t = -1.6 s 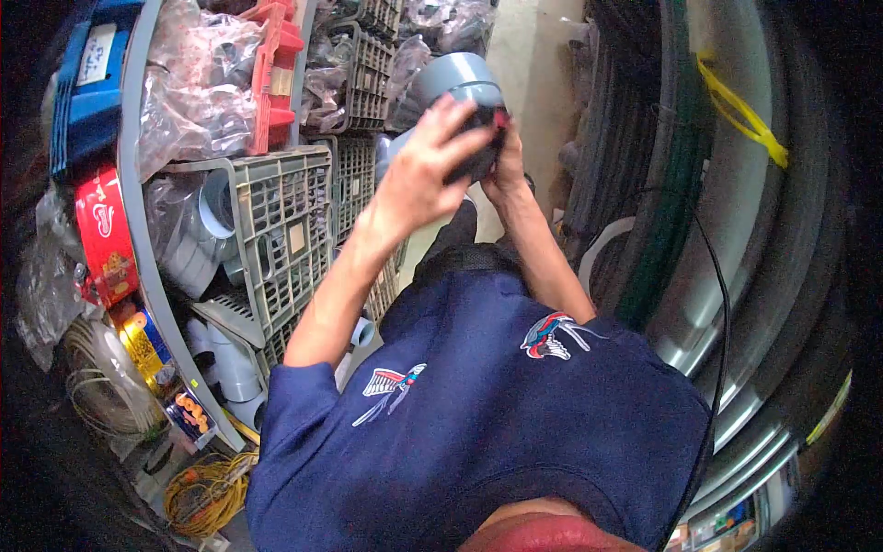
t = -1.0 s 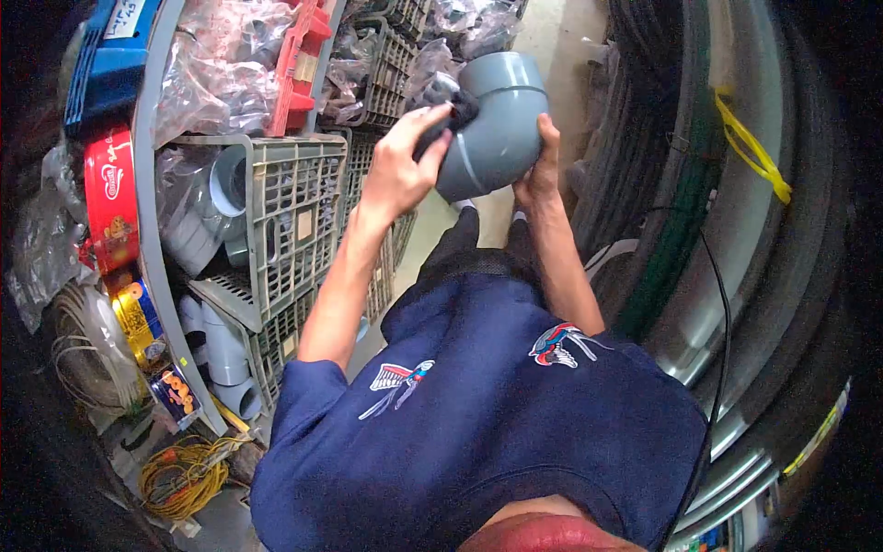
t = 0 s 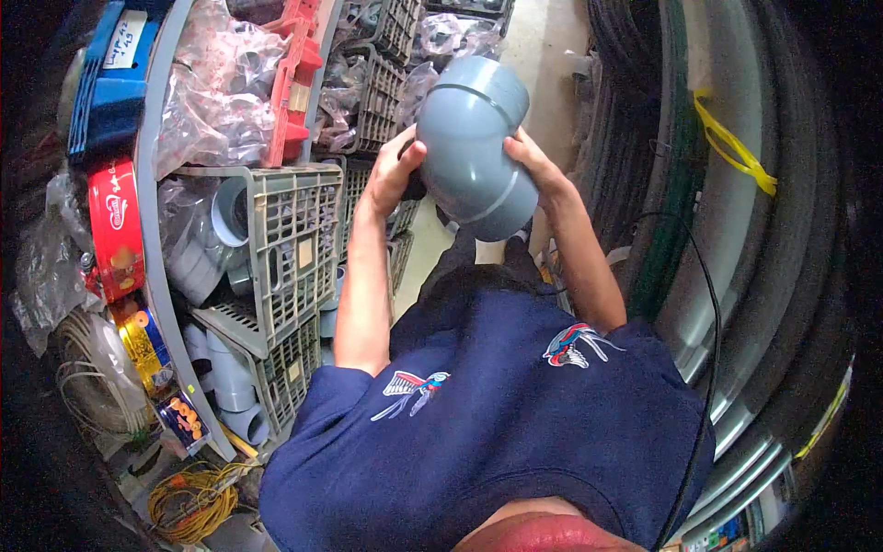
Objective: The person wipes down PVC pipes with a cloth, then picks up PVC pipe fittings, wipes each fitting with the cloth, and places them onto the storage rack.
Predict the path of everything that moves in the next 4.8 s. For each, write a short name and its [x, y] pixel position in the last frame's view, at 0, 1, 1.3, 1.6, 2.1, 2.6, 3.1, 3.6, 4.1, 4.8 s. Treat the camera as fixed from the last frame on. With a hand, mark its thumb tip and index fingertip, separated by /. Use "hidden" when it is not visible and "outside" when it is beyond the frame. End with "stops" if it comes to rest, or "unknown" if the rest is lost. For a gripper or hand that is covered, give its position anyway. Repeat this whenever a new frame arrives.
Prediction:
black cloth: [413, 182] [395, 136] [380, 156] [393, 157] [414, 158] [456, 251] [471, 242] [456, 206] [406, 214] [465, 222]
gray 90-degree PVC elbow: [473, 149] [443, 180] [437, 170] [449, 155] [462, 158] [464, 158] [487, 141] [498, 146] [494, 147] [490, 140]
left hand: [412, 144]/[435, 120] [413, 122]/[402, 109] [410, 149]/[386, 125] [401, 124]/[419, 117] [435, 182]/[427, 179] [440, 252]/[449, 226] [454, 242]/[467, 229] [445, 225]/[459, 202] [395, 250]/[381, 168] [457, 243]/[467, 208]
right hand: [501, 138]/[488, 110] [448, 194]/[462, 154] [461, 170]/[470, 144] [467, 146]/[457, 120] [450, 167]/[492, 114] [456, 154]/[503, 125] [481, 130]/[522, 114] [528, 126]/[513, 115] [533, 120]/[486, 116] [504, 139]/[521, 114]

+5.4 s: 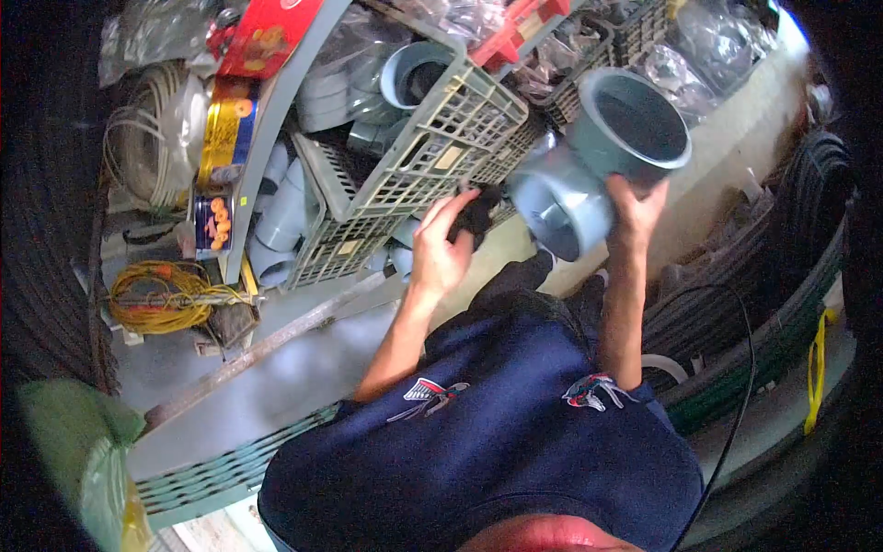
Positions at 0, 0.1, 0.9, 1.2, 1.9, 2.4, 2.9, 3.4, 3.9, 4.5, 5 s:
black cloth: [473, 217] [445, 232] [326, 259] [295, 227] [537, 154] [482, 90] [499, 208] [659, 158] [632, 254] [645, 271] [643, 271]
gray 90-degree PVC elbow: [600, 163] [551, 138] [324, 117] [327, 121] [343, 116] [335, 105] [471, 117] [574, 151] [647, 207] [641, 205] [630, 212]
left hand: [464, 231]/[474, 194] [435, 242]/[442, 210] [324, 270]/[305, 243] [288, 240]/[265, 210] [349, 130]/[302, 132] [378, 143]/[284, 117] [519, 230]/[417, 123] [565, 172]/[560, 130] [635, 228]/[648, 183] [633, 219]/[655, 203] [634, 235]/[635, 231]
right hand: [604, 172]/[643, 135] [529, 167]/[599, 92] [331, 153]/[346, 96] [352, 117]/[359, 88] [552, 122]/[526, 133] [471, 112]/[498, 46] [513, 257]/[496, 239] [672, 154]/[658, 139] [626, 254]/[631, 255] [639, 271]/[646, 274] [637, 266]/[648, 268]

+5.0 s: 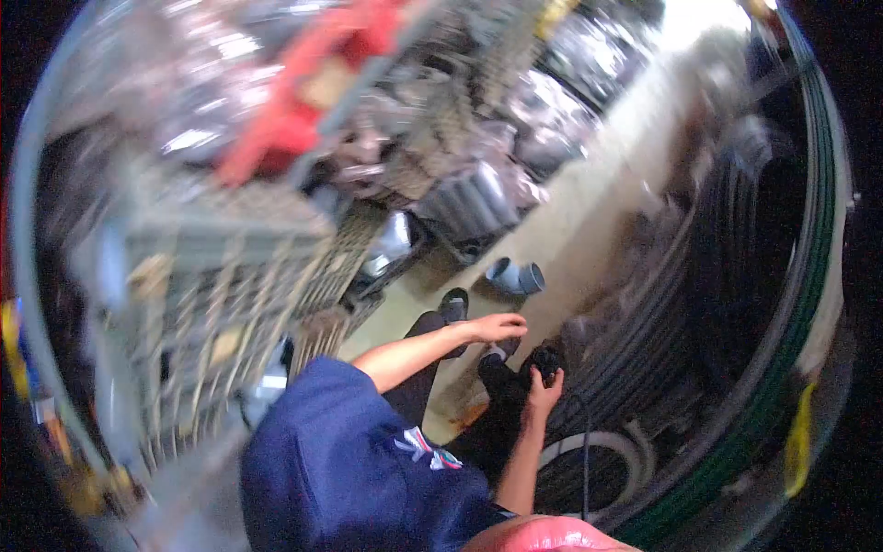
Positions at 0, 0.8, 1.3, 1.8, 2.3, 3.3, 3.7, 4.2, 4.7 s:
black cloth: [542, 367] [280, 475] [168, 503] [194, 505] [592, 307] [598, 285] [600, 279] [587, 310] [572, 346]
gray 45-degree PVC elbow: hidden [107, 267] [29, 357] hidden [591, 391] [627, 353] [620, 345] [596, 358] [625, 357]
left hand: [522, 332]/[522, 320] [277, 488]/[284, 449] [162, 516]/[160, 474] unknown
right hand: [534, 365]/[549, 360] [120, 314]/[124, 285] [34, 358]/[23, 304] unknown

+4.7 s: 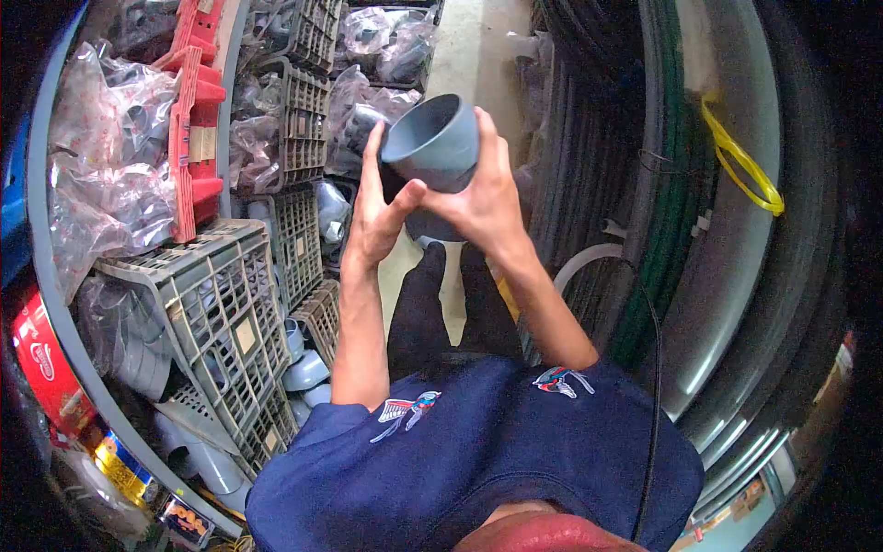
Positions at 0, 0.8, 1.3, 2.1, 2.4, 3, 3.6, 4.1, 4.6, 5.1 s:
black cloth: [392, 179] [374, 197] [387, 124] [375, 146] [380, 155] [402, 149] [420, 240] [414, 204] [414, 199] [459, 208]
gray 45-degree PVC elbow: [435, 163] [420, 169] [429, 158] [422, 145] [429, 160] [456, 178] [493, 164] [485, 173] [487, 181] [487, 181]
left hand: [429, 181]/[382, 124] [354, 157]/[380, 126] [419, 135]/[396, 106] [362, 131]/[372, 109] [369, 137]/[394, 121] [401, 163]/[408, 121] [424, 232]/[429, 216] [408, 202]/[410, 187] [409, 199]/[405, 179] [368, 270]/[354, 235]
right hand: [419, 190]/[470, 115] [421, 216]/[444, 142] [433, 216]/[460, 125] [417, 179]/[459, 119] [457, 174]/[443, 157] [475, 186]/[469, 148] [486, 155]/[510, 148] [473, 162]/[505, 160] [440, 177]/[436, 179] [464, 178]/[446, 193]

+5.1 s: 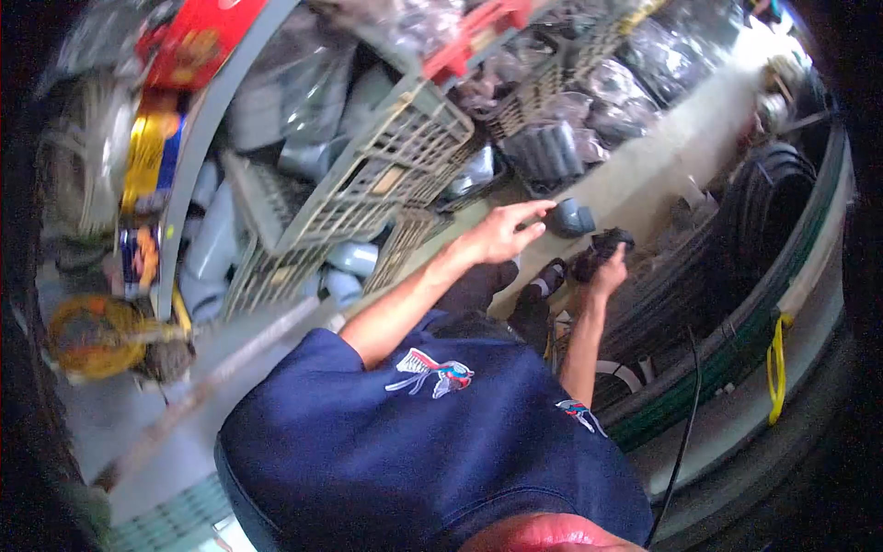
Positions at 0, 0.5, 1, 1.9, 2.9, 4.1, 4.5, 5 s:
black cloth: [602, 254] [511, 224] [577, 224] [585, 253] [665, 287] [709, 261] [687, 251] [563, 200]
gray 90-degree PVC elbow: [312, 157] [321, 154] [329, 151] [289, 124] [704, 208] [734, 243] [716, 243] [630, 267]
left hand: [542, 231]/[552, 202] [314, 155]/[316, 142] [316, 167]/[320, 150] [219, 146]/[209, 119] [600, 223]/[619, 217] [690, 297]/[696, 271] [714, 241]/[712, 213] [590, 203]/[595, 210]
right hand: [624, 240]/[601, 238] [514, 226]/[512, 220] [583, 211]/[580, 220] [588, 220]/[609, 210] [748, 280]/[713, 210] [740, 290]/[731, 238] [725, 285]/[719, 244] [654, 313]/[662, 272]

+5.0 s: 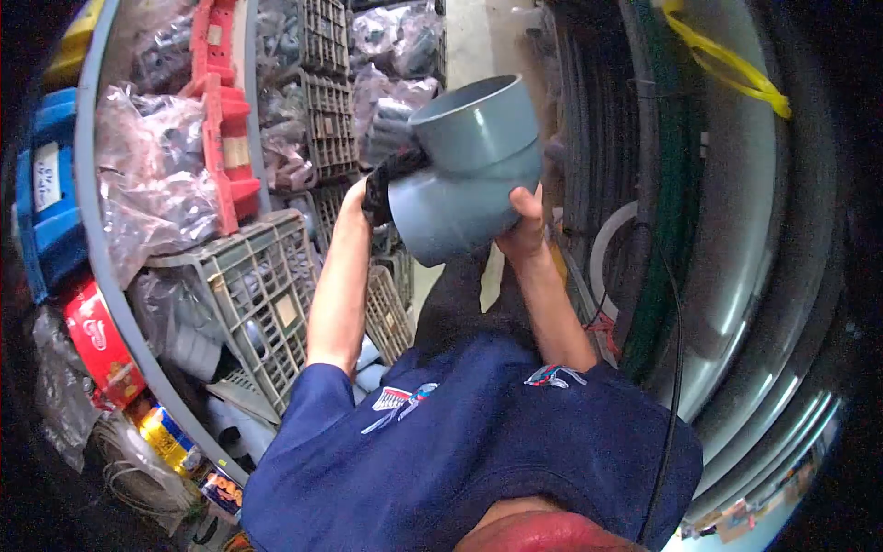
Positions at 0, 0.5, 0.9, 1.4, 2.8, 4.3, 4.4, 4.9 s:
black cloth: [389, 182] [440, 173] [394, 155] [426, 111] [400, 163] [359, 144] [343, 155] [431, 109]
gray 90-degree PVC elbow: [469, 172] [494, 133] [469, 157] [469, 143] [451, 118] [447, 118] [444, 120] [464, 120]
left hand: [407, 158]/[423, 153] [417, 169]/[420, 144] [406, 162]/[390, 105] [442, 90]/[440, 52] [386, 121]/[411, 121] [385, 176]/[371, 162] [378, 202]/[365, 181] [445, 91]/[428, 77]
right hand: [516, 189]/[500, 137] [517, 154]/[501, 129] [485, 188]/[488, 125] [445, 179]/[473, 84] [450, 162]/[481, 103] [468, 134]/[458, 122] [464, 133]/[461, 113] [441, 133]/[466, 86]

